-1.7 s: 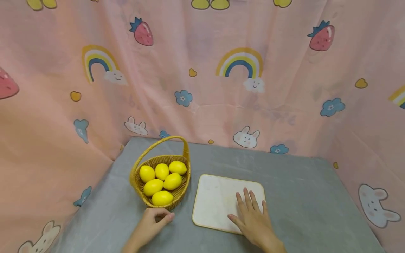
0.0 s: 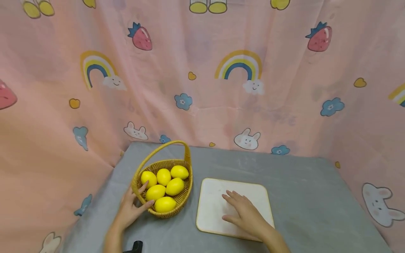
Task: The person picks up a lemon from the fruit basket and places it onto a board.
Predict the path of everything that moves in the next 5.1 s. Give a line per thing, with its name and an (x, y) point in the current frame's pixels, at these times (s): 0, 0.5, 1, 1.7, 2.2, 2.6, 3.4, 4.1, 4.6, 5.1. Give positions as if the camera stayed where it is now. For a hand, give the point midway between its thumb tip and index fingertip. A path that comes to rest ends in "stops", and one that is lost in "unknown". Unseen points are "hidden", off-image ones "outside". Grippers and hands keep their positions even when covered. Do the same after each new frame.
yellow lemon: (165, 204) (165, 204) (165, 204) (165, 204) (164, 205) (164, 204) (213, 179) (257, 194) (262, 197) (264, 198)
right hand: (227, 203) (198, 189) (175, 192) (164, 201) (166, 207) (166, 205) (214, 175) (258, 187) (263, 189) (264, 190)

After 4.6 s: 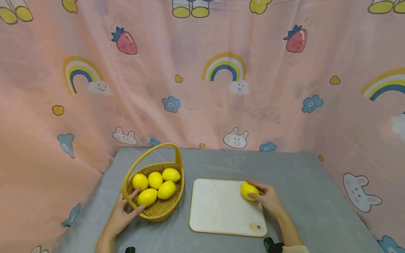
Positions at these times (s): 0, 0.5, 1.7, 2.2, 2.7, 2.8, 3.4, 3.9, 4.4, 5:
right hand: (252, 185) (253, 186) (248, 172) (229, 165) (227, 167) (222, 168) (174, 179) (153, 189) (148, 192) (147, 195)

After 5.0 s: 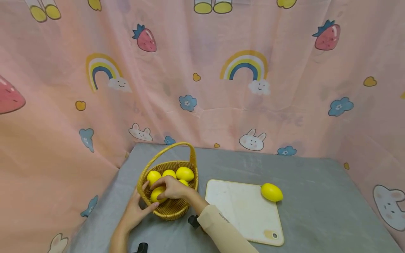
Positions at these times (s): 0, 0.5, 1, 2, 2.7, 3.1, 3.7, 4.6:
yellow lemon: (159, 195) (160, 197) (162, 199) (170, 186) (186, 183) (188, 183) (192, 182) (203, 182)
right hand: (160, 193) (164, 197) (163, 200) (171, 184) (187, 180) (189, 180) (194, 178) (206, 178)

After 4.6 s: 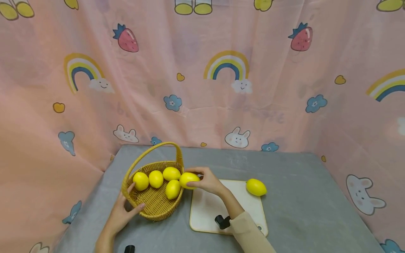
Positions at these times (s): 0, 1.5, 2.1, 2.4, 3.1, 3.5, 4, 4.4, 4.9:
yellow lemon: (189, 181) (219, 190) (231, 192) stops
right hand: (192, 177) (220, 185) (233, 187) (234, 187) (233, 185) (233, 185) (233, 184) (232, 178) (222, 172)

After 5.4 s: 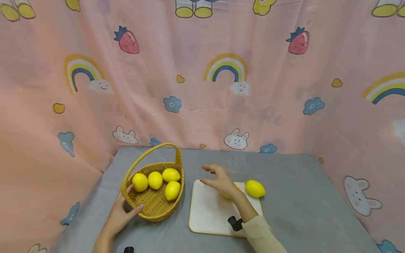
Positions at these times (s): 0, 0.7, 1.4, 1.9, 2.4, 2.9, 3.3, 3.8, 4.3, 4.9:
yellow lemon: (172, 190) (172, 190) (172, 190) (172, 191) (171, 192) (170, 193) (166, 197) (164, 199) (164, 199) (162, 192)
right hand: (206, 173) (185, 176) (177, 181) (172, 185) (168, 187) (171, 192) (170, 196) (166, 198) (164, 200) (162, 189)

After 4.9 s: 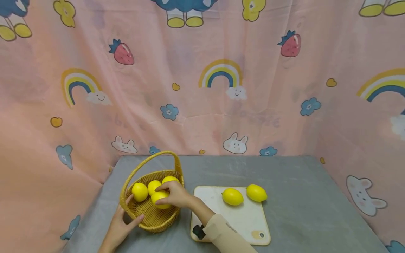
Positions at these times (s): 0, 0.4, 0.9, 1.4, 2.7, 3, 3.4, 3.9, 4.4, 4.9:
yellow lemon: (161, 200) (165, 196) (177, 190) (185, 189) (196, 190) (199, 193) (203, 196) stops
right hand: (161, 196) (165, 192) (177, 185) (186, 183) (195, 185) (199, 187) (203, 190) stops

